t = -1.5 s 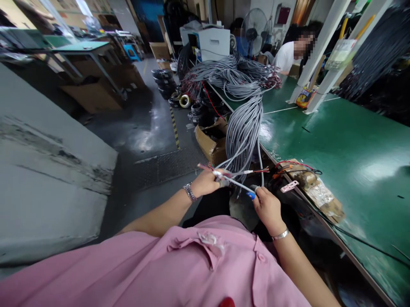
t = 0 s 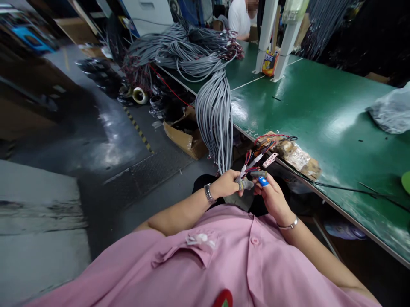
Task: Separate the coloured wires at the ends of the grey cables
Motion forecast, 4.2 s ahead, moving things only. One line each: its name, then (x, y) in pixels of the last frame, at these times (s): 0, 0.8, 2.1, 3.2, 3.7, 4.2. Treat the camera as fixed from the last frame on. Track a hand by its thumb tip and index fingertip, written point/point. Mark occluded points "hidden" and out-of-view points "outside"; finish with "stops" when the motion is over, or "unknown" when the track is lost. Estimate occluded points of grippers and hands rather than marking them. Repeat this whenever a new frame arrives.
bunch of grey cables with coloured wire ends: (243, 175) (237, 172) (235, 171) (233, 171) (235, 171) (232, 169)
left hand: (253, 186)/(244, 193) (253, 180)/(247, 182) (252, 176)/(247, 181) (250, 173)/(247, 179) (251, 175)/(246, 181) (248, 174)/(244, 179)

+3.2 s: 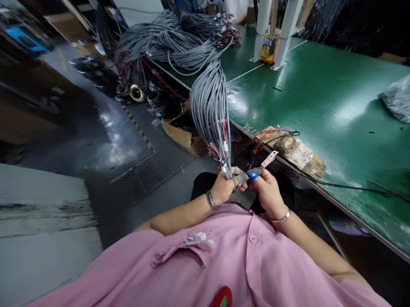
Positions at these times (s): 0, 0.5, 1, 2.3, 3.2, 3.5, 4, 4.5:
bunch of grey cables with coloured wire ends: (229, 173) (231, 173) (228, 170) (240, 171) (240, 169) stops
left hand: (247, 175)/(245, 181) (248, 177)/(244, 183) (245, 175)/(242, 180) (258, 181)/(253, 184) (259, 175)/(253, 180) (260, 177)/(253, 181) (258, 173)/(253, 177) (259, 173)/(254, 178)
right hand: (251, 173)/(251, 175) (250, 174)/(250, 176) (275, 168)/(264, 171) (284, 156)/(267, 161) (277, 154)/(268, 159) (283, 154)/(268, 159) stops

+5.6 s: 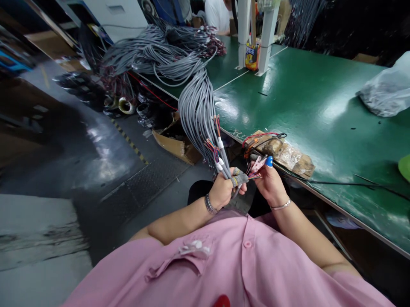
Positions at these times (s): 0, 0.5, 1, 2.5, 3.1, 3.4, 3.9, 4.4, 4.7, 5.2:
bunch of grey cables with coloured wire ends: (228, 174) (227, 175) (227, 174) (226, 176) (227, 176) (227, 179) (237, 187) (230, 181) (226, 180) (223, 179)
left hand: (247, 178)/(244, 180) (245, 178)/(242, 182) (246, 177)/(244, 180) (246, 176)/(243, 181) (246, 176)/(244, 182) (245, 181)/(242, 184) (252, 195)/(245, 198) (248, 186)/(246, 191) (245, 183)/(243, 188) (241, 178)/(239, 184)
right hand: (268, 159)/(257, 163) (271, 158)/(260, 163) (267, 160)/(260, 166) (268, 160)/(261, 167) (270, 159)/(258, 163) (261, 170)/(252, 177) (246, 184)/(246, 185) (249, 183)/(249, 184) (245, 179)/(248, 182) (246, 180)/(249, 183)

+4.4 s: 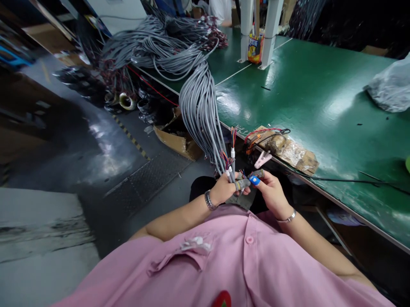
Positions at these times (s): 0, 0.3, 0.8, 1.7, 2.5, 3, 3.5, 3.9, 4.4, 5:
bunch of grey cables with coloured wire ends: (233, 177) (228, 176) (225, 175) (224, 174) (224, 173) (236, 170) (233, 170) stops
left hand: (251, 182)/(248, 187) (247, 179)/(246, 184) (243, 174)/(242, 180) (243, 172)/(241, 179) (242, 175)/(241, 181) (255, 178)/(252, 183) (252, 179)/(249, 184) (253, 174)/(249, 180) (251, 176)/(248, 181) (250, 170)/(248, 177)
right hand: (252, 179)/(252, 180) (248, 175)/(251, 178) (249, 176)/(251, 179) (248, 173)/(249, 175) (274, 163)/(260, 168) (270, 155)/(259, 159) (277, 154)/(260, 159) (272, 154)/(260, 158) (276, 153)/(261, 158) (270, 155)/(262, 158)

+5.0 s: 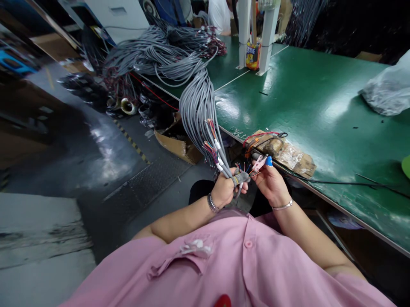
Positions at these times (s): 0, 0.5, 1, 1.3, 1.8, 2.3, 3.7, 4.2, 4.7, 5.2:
left hand: (247, 173)/(247, 180) (245, 177)/(244, 182) (246, 175)/(245, 180) (247, 175)/(246, 180) (243, 176)/(243, 181) (246, 174)/(245, 179) (250, 184)/(246, 189) (248, 177)/(246, 183) (255, 178)/(250, 185) (247, 177)/(245, 182)
right hand: (267, 158)/(259, 161) (271, 156)/(259, 161) (269, 157)/(257, 161) (268, 156)/(259, 159) (270, 156)/(258, 160) (266, 158)/(259, 160) (251, 181)/(251, 182) (271, 160)/(259, 166) (270, 156)/(258, 161) (268, 158)/(259, 162)

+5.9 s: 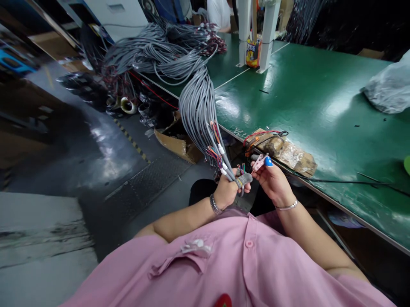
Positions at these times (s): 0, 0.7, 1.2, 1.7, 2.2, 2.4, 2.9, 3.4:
bunch of grey cables with coloured wire ends: (231, 175) (229, 178) (239, 183) (243, 182) (244, 182) (234, 181) (226, 181) (241, 185)
left hand: (250, 174)/(247, 181) (249, 184)/(248, 177) (251, 193)/(251, 189) (249, 193)/(253, 180) (250, 194)/(252, 179) (239, 175)/(240, 174) (238, 177)/(243, 177) (253, 189)/(253, 186)
right hand: (267, 158)/(258, 161) (267, 166)/(259, 169) (237, 195)/(240, 186) (240, 191)/(242, 187) (248, 188)/(243, 182) (252, 184)/(246, 180) (245, 190)/(246, 190) (238, 199)/(238, 200)

